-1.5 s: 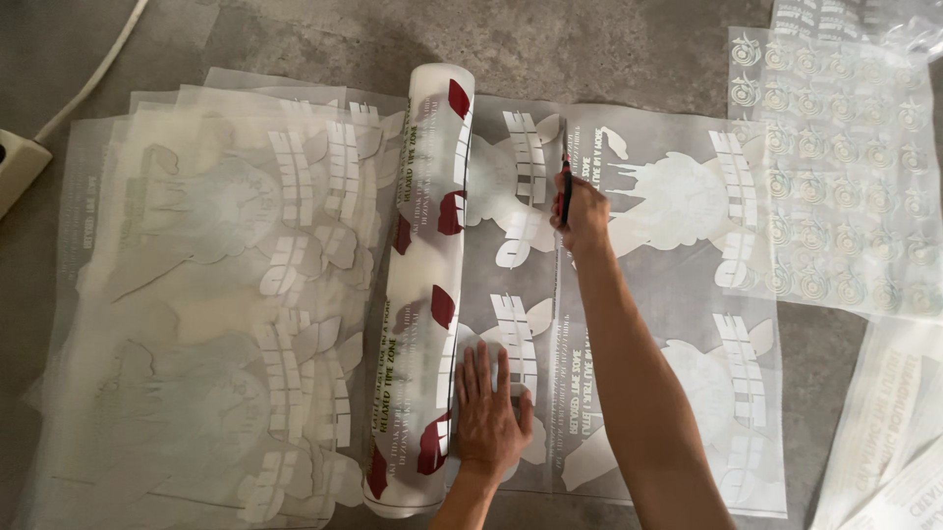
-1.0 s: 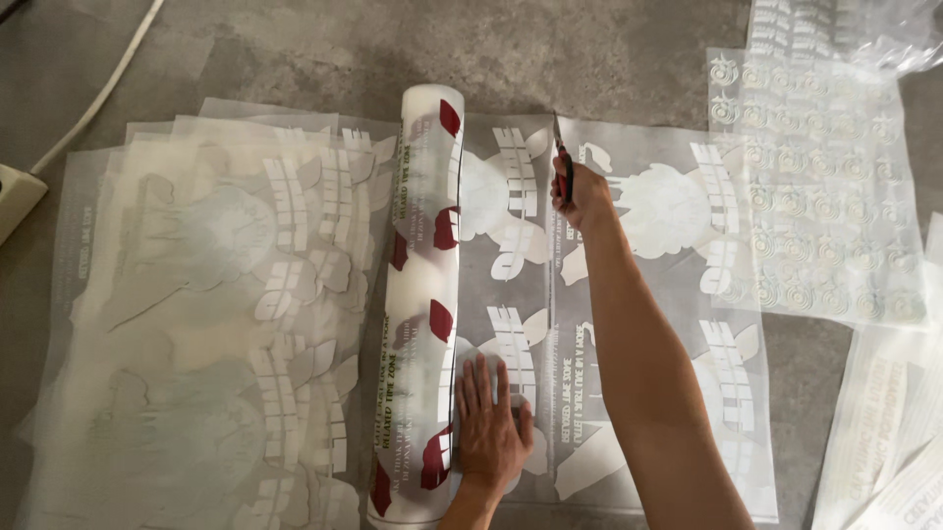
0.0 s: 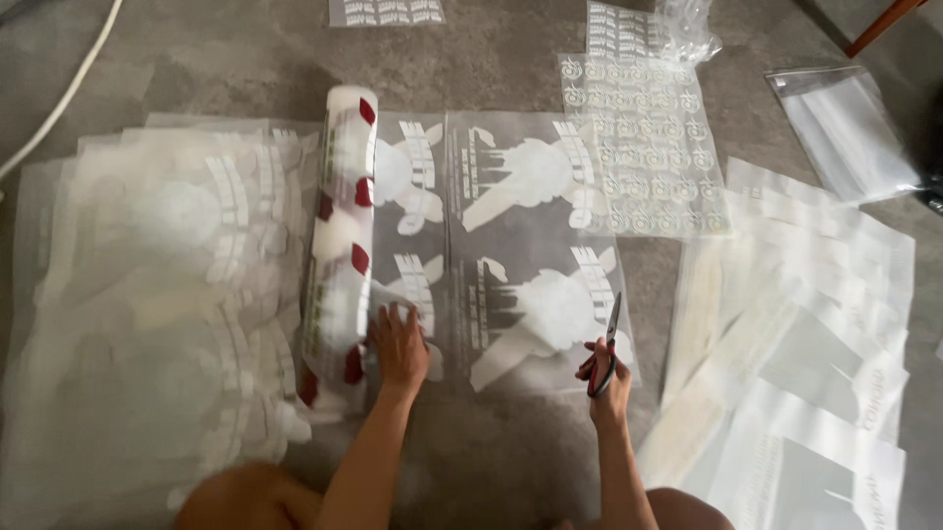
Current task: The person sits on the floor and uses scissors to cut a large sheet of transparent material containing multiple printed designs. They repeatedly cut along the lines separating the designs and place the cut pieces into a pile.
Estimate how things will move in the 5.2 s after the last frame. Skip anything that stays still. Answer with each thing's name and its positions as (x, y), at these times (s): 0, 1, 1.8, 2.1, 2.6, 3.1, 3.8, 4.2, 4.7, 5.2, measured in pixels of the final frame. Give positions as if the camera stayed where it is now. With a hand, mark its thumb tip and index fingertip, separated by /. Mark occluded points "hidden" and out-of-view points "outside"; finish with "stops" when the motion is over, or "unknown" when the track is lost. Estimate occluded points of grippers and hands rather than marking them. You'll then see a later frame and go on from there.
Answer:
red and black scissors: (607, 350) (545, 362) (228, 412) (196, 436) (339, 361) (410, 362) (572, 364) (630, 334) (671, 348) (667, 344)
roll of printed transparent film: (342, 250) (342, 250) (342, 250) (342, 250) (342, 250) (333, 236) (431, 270) (424, 260) (433, 245) (345, 256)
cut printed film sheet: (536, 253) (528, 238) (206, 351) (149, 341) (168, 332) (154, 319) stops
left hand: (420, 330)/(412, 312) (464, 344)/(419, 320) outside/(8, 431) (27, 494)/(4, 510) (28, 500)/outside (380, 391)/(343, 334) (437, 412)/(391, 375) (488, 411)/(444, 350) (486, 382)/(493, 343) (337, 382)/(312, 353)
right hand: (600, 340)/(585, 348) (547, 387)/(562, 376) (221, 430)/(245, 407) (190, 456)/(218, 432) (331, 358)/(336, 347) (414, 384)/(413, 345) (566, 376)/(577, 358) (615, 340)/(632, 323) (650, 349)/(671, 343) (661, 347)/(669, 344)

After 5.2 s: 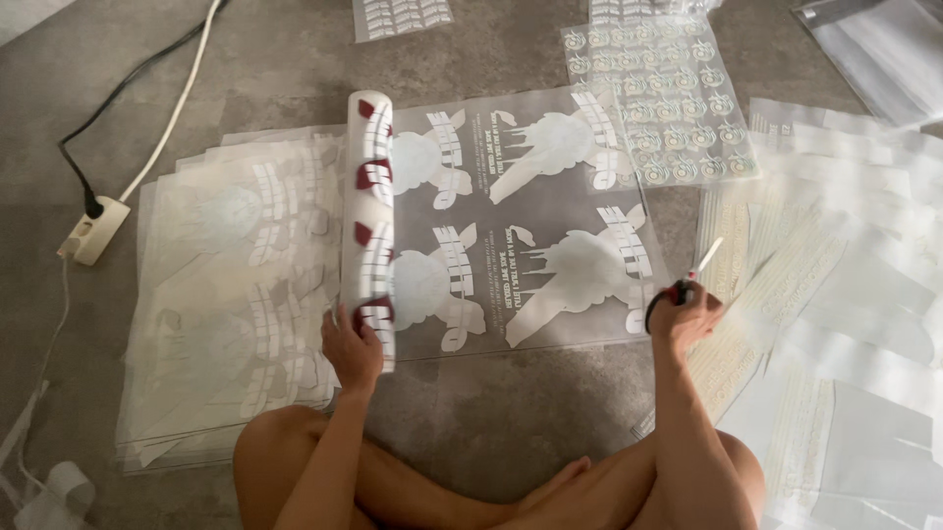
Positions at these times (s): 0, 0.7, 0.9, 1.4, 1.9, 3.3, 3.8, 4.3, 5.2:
red and black scissors: (682, 289) (573, 349) (532, 382) (514, 418) (498, 410) (500, 357) (496, 317) (491, 281) (489, 276)
left hand: (364, 330)/(342, 306) (470, 342)/(468, 364) (466, 331)/(481, 353) (491, 347)/(489, 353) (487, 354)/(476, 372) (496, 364)/(498, 367) (496, 362)/(498, 368) (502, 382)/(492, 391) (464, 252)/(434, 222)
right hand: (677, 292)/(684, 289) (566, 344)/(560, 356) (516, 392)/(517, 388) (512, 417)/(503, 420) (497, 415)/(488, 416) (494, 355)/(493, 352) (490, 316)/(490, 313) (486, 278)/(488, 277) (487, 276)/(488, 272)

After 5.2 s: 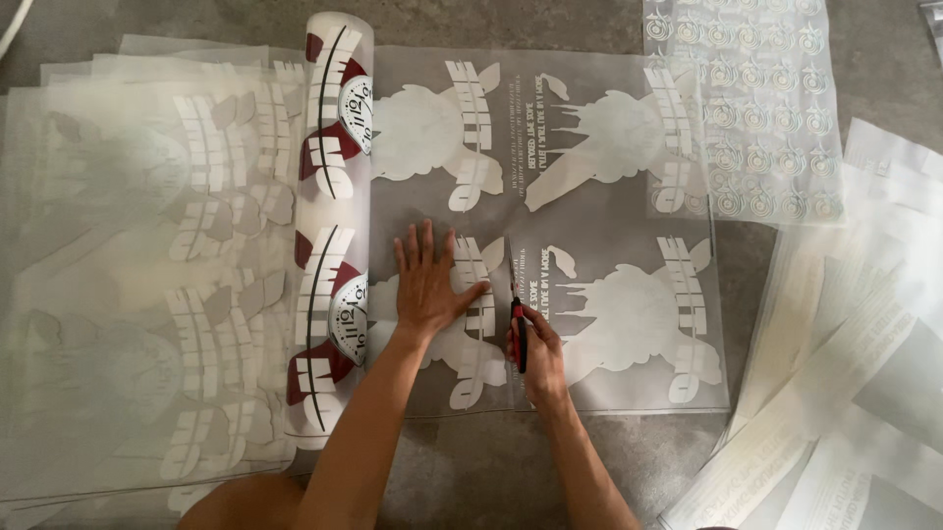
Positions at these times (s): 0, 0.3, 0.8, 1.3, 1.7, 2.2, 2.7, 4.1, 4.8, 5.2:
red and black scissors: (517, 315) (515, 318) (516, 314) (515, 284) (514, 259) (512, 223) (512, 171) (705, 364) (666, 382) (620, 387)
cut printed film sheet: (619, 228) (619, 228) (619, 228) (619, 228) (619, 228) (619, 228) (619, 228) (602, 226) (613, 226) (583, 217)
left hand: (491, 286)/(451, 232) (496, 283)/(459, 239) (505, 302)/(467, 251) (503, 303)/(468, 251) (507, 302)/(469, 251) (504, 303)/(468, 251) (505, 300)/(469, 250) (499, 330)/(483, 303) (577, 403)/(544, 373) (532, 369)/(475, 306)
right hand: (516, 319)/(513, 307) (514, 327)/(511, 318) (516, 321)/(513, 311) (516, 290)/(511, 282) (514, 267)/(510, 259) (513, 227)/(510, 224) (513, 174)/(512, 172) (665, 356)/(691, 370) (664, 388)/(666, 385) (601, 383)/(616, 387)

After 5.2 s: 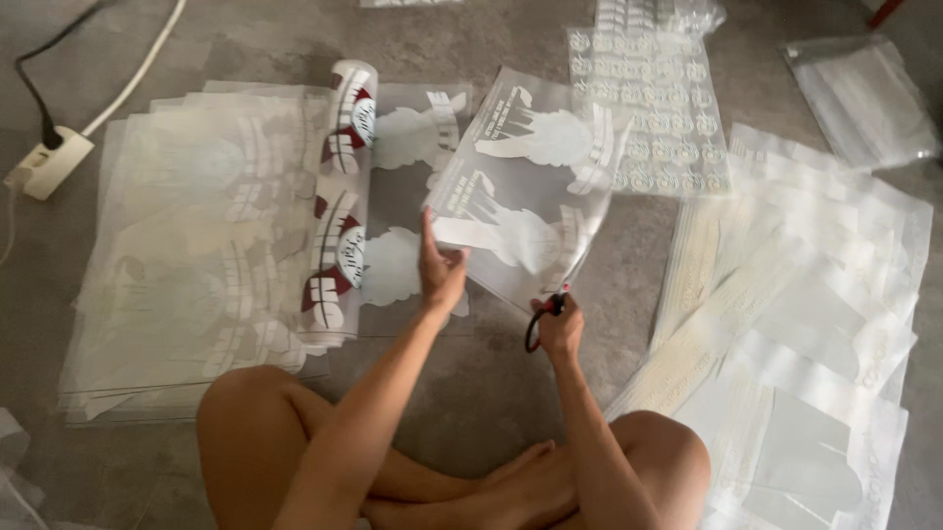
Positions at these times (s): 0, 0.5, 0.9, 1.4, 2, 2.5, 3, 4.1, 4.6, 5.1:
red and black scissors: (551, 306) (326, 302) (433, 323) (442, 338) (557, 329) (577, 319) (510, 354) (472, 387) (461, 370) (459, 364)
roll of printed transparent film: (340, 200) (340, 200) (340, 200) (349, 194) (414, 180) (340, 184) stops
cut printed film sheet: (523, 191) (282, 194) (207, 267) (193, 250) stops
left hand: (465, 253)/(425, 205) (180, 295)/(137, 262) (129, 373)/(107, 355) (403, 323)/(376, 285) (426, 294)/(415, 260) (303, 311)/(295, 287) (407, 319)/(392, 332) (450, 308)/(449, 315) (459, 317)/(454, 319) (454, 315)/(449, 318)
right hand: (536, 303)/(548, 308) (300, 314)/(324, 308) (427, 338)/(438, 323) (431, 344)/(443, 309) (549, 339)/(563, 306) (558, 314)/(569, 311) (512, 358)/(506, 362) (474, 410)/(477, 377) (460, 372)/(458, 382) (454, 367)/(454, 369)

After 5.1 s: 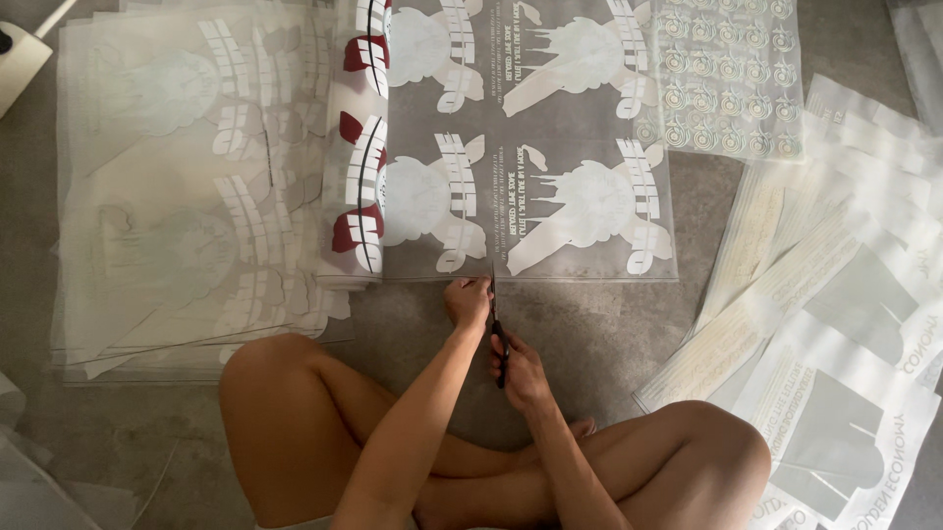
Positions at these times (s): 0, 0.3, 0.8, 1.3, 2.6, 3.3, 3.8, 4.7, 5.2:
red and black scissors: (497, 333) (496, 328) (497, 309) (494, 287) (499, 202) (495, 191) (498, 139) (524, 18) (637, 235)
left hand: (489, 278)/(483, 280) (488, 280)/(484, 284) (484, 286)/(484, 288) (487, 289)/(482, 290) (495, 312)/(500, 318) (477, 185)/(447, 149) (478, 189)/(444, 147) (478, 177)/(445, 137) (470, 192)/(455, 155)
right hand: (492, 337)/(490, 337) (493, 334)/(489, 332) (493, 312)/(491, 314) (489, 287)/(489, 292) (498, 209)/(494, 203) (493, 195)/(498, 186) (495, 137)/(498, 130) (519, 16)/(525, 25) (633, 245)/(627, 236)

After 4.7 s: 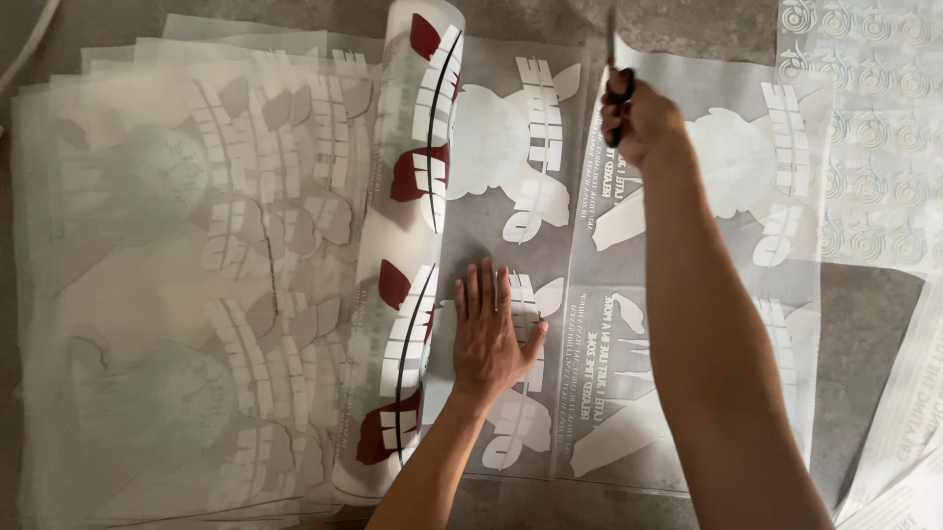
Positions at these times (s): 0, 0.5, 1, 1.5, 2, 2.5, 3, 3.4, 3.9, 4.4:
red and black scissors: (616, 82) (779, 429) (722, 444) (776, 472) (574, 471) (476, 417) (543, 467) (692, 462) (763, 428) (670, 501)
roll of printed transparent film: (401, 250) (401, 250) (401, 250) (401, 250) (401, 250) (401, 250) (401, 281) (505, 267) (469, 243) (391, 253)
cut printed film sheet: (695, 272) (695, 272) (705, 282) (766, 301) (466, 255) (216, 299) (180, 323) stops
left hand: (546, 321)/(501, 267) (531, 334)/(513, 285) (630, 468)/(577, 430) (693, 521)/(693, 461) (314, 500)/(206, 486) (110, 488)/(60, 467) (397, 519)/(357, 447) (500, 479)/(434, 420) (448, 464)/(414, 421) (541, 477)/(515, 441)
right hand: (608, 80)/(617, 93) (773, 446)/(760, 422) (702, 455)/(749, 452) (736, 487)/(771, 483) (540, 495)/(567, 475) (458, 425)/(483, 408) (532, 489)/(560, 443) (666, 490)/(710, 461) (754, 457)/(781, 432) (662, 526)/(663, 474)

